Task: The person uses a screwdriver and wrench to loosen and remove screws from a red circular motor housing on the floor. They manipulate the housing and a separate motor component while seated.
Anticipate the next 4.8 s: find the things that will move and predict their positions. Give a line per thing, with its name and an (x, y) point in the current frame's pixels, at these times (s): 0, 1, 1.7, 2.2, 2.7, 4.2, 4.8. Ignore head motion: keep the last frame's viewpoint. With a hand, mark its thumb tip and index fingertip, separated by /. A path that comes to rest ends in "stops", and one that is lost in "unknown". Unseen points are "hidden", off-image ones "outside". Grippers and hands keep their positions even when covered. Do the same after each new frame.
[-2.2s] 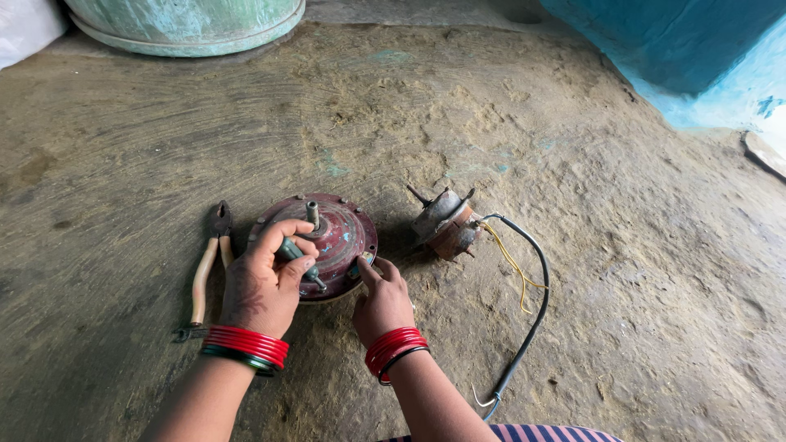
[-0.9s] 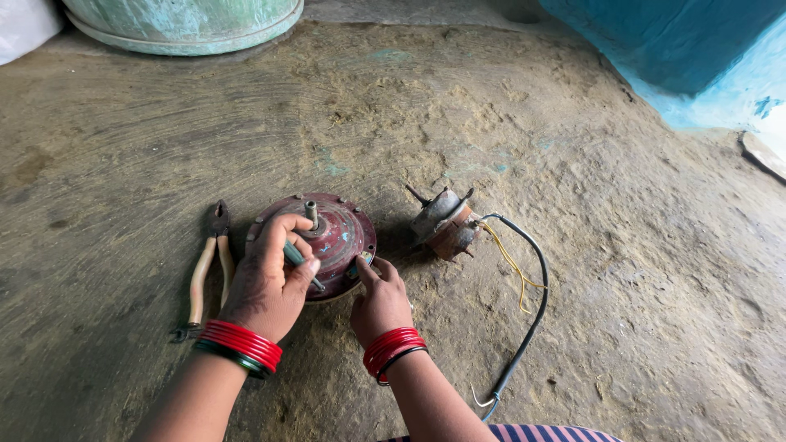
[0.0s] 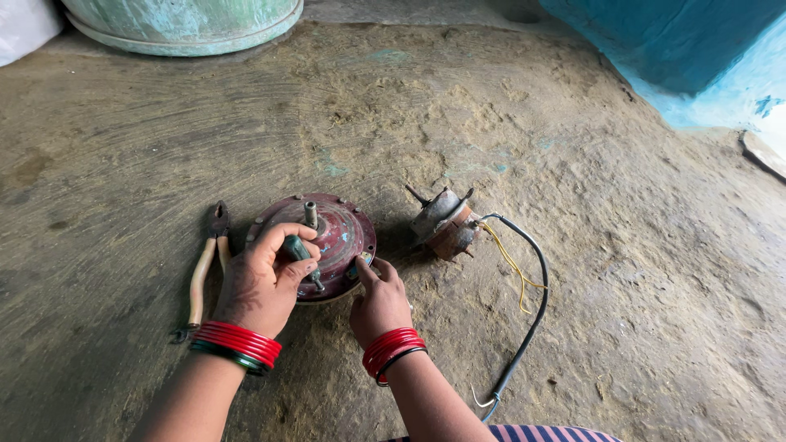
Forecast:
left hand: (310, 259)/(311, 230) (303, 270)/(315, 224) (297, 264)/(311, 208) (298, 262)/(309, 212) (313, 250)/(306, 222) (315, 253)/(307, 233) (304, 252)/(298, 207)

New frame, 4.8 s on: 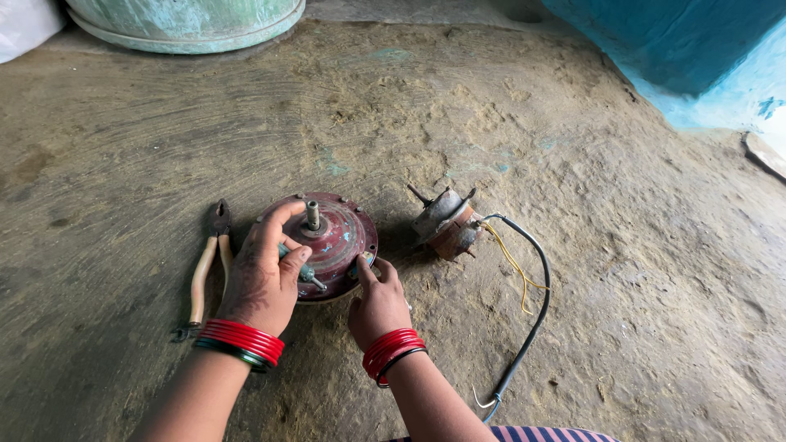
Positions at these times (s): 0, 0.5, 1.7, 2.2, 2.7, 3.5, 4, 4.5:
left hand: (306, 252)/(300, 207) (306, 256)/(300, 221) (310, 252)/(316, 223) (310, 260)/(322, 223) (311, 257)/(301, 211) (304, 244)/(306, 203) (314, 250)/(312, 224) (318, 252)/(323, 221)

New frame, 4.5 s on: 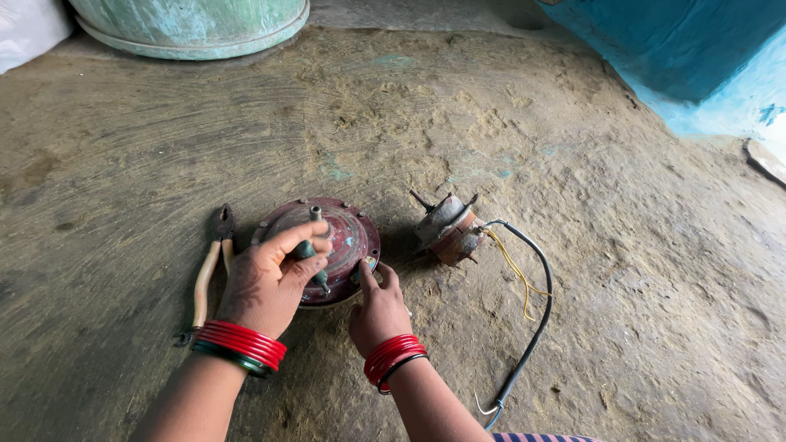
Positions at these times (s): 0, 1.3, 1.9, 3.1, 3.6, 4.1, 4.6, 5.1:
green-handled screwdriver: (313, 265) (309, 262) (306, 270) (261, 280) (162, 276) (213, 265) (222, 265) (219, 265)
left hand: (320, 258)/(325, 226) (310, 261)/(310, 207) (326, 258)/(295, 251) (263, 273)/(249, 248) (146, 271)/(135, 265) (202, 255)/(191, 252) (216, 256)/(205, 254) (216, 256)/(206, 251)
right hand: (363, 311)/(366, 259) (363, 310)/(367, 258) (364, 312)/(368, 258) (353, 320)/(361, 274) (339, 313)/(355, 306) (314, 303)/(332, 288) (310, 295)/(327, 284) (311, 292)/(325, 284)

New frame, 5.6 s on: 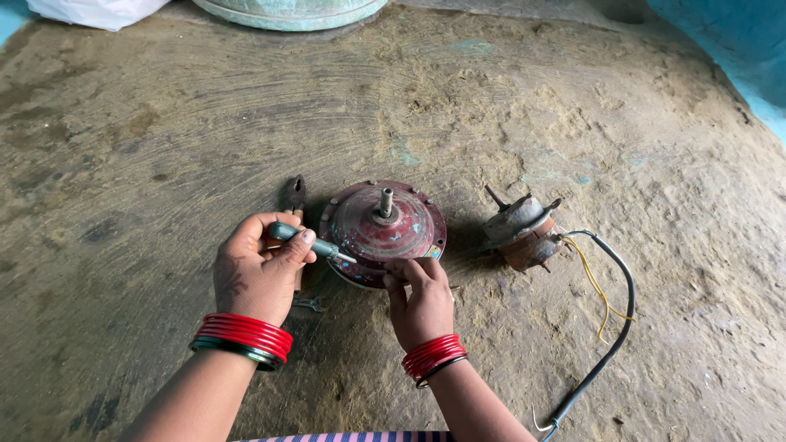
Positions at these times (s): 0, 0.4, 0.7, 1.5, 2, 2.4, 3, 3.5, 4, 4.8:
green-handled screwdriver: (311, 242) (313, 243) (314, 244) (311, 250) (313, 256) (315, 255) (313, 259) (306, 260) (297, 259) (290, 258)
small housing screw: (388, 273) (387, 272) hidden hidden hidden hidden (437, 250) hidden hidden (452, 294)
left hand: (309, 234)/(301, 226) (313, 236)/(303, 231) (314, 234)/(305, 229) (311, 240)/(304, 230) (316, 250)/(313, 239) (317, 250)/(314, 239) (315, 251)/(312, 241) (309, 253)/(305, 241) (304, 251)/(298, 240) (293, 249)/(286, 237)
right hand: (387, 275)/(392, 265) (387, 275)/(392, 264) (383, 279)/(395, 267) (382, 283)/(396, 267) (386, 278)/(393, 266) (387, 282)/(392, 270) (437, 259)/(440, 246) (464, 278)/(467, 269) (458, 295)/(473, 277) (456, 307)/(466, 282)

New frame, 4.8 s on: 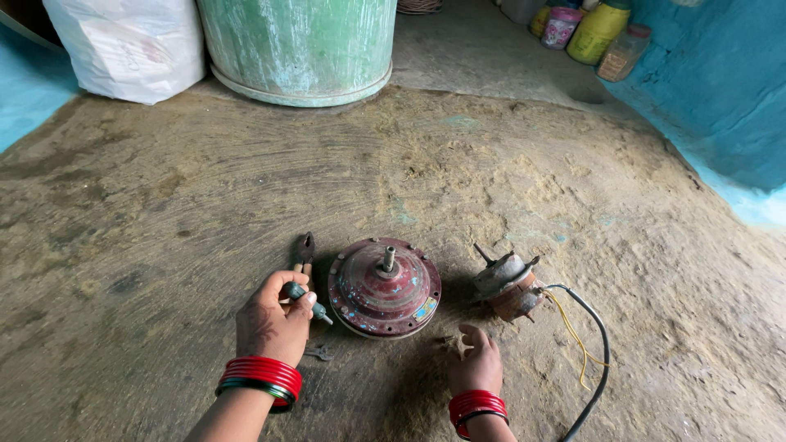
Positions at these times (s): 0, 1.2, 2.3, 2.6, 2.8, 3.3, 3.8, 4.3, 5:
left hand: (313, 295)/(307, 284) (329, 293)/(314, 290) (317, 287)/(302, 282) (318, 289)/(304, 284) (318, 287)/(302, 284) (320, 289)/(306, 286) (323, 293)/(308, 289) stops
right hand: (454, 352)/(463, 328) (425, 342)/(432, 304) (435, 314)/(465, 291) (415, 315)/(447, 305) (413, 315)/(446, 300) (428, 311)/(457, 292) (425, 313)/(458, 288) (370, 346)/(362, 309) (374, 352)/(364, 314)

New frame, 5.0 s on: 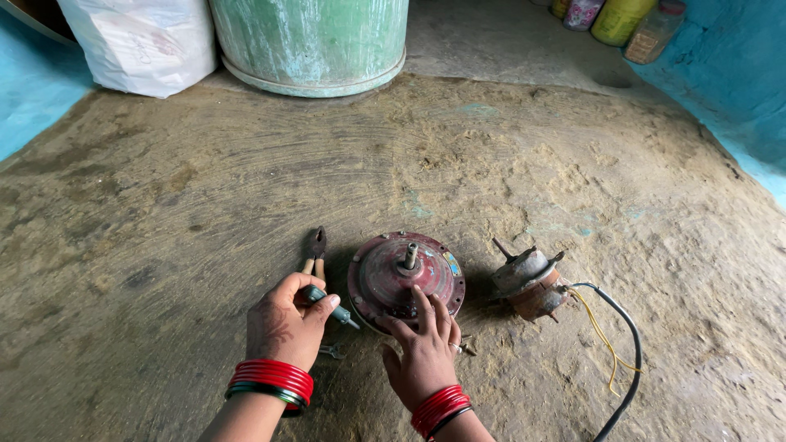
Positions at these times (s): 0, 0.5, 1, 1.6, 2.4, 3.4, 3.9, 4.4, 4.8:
green-handled screwdriver: (332, 307) (331, 308) (350, 325) (356, 334) (381, 384) stops
small metal wrench: (330, 351) (330, 351) (330, 351) (330, 351) (321, 353) (366, 327) (381, 321) (423, 339) (446, 338)
left hand: (337, 299)/(323, 291) (336, 300)/(323, 293) (346, 314)/(341, 308) (352, 319)/(345, 305) (313, 356)/(323, 339) (355, 313)/(351, 299) (357, 309)/(360, 314) (409, 360)/(395, 382) (386, 381)/(387, 323)
right hand: (389, 355)/(378, 315) (394, 358)/(378, 305) (377, 347)/(380, 324) (374, 354)/(388, 314) (407, 378)/(399, 360) (409, 335)/(393, 343) (434, 325)/(410, 319) (423, 331)/(410, 325) (451, 343)/(440, 340)

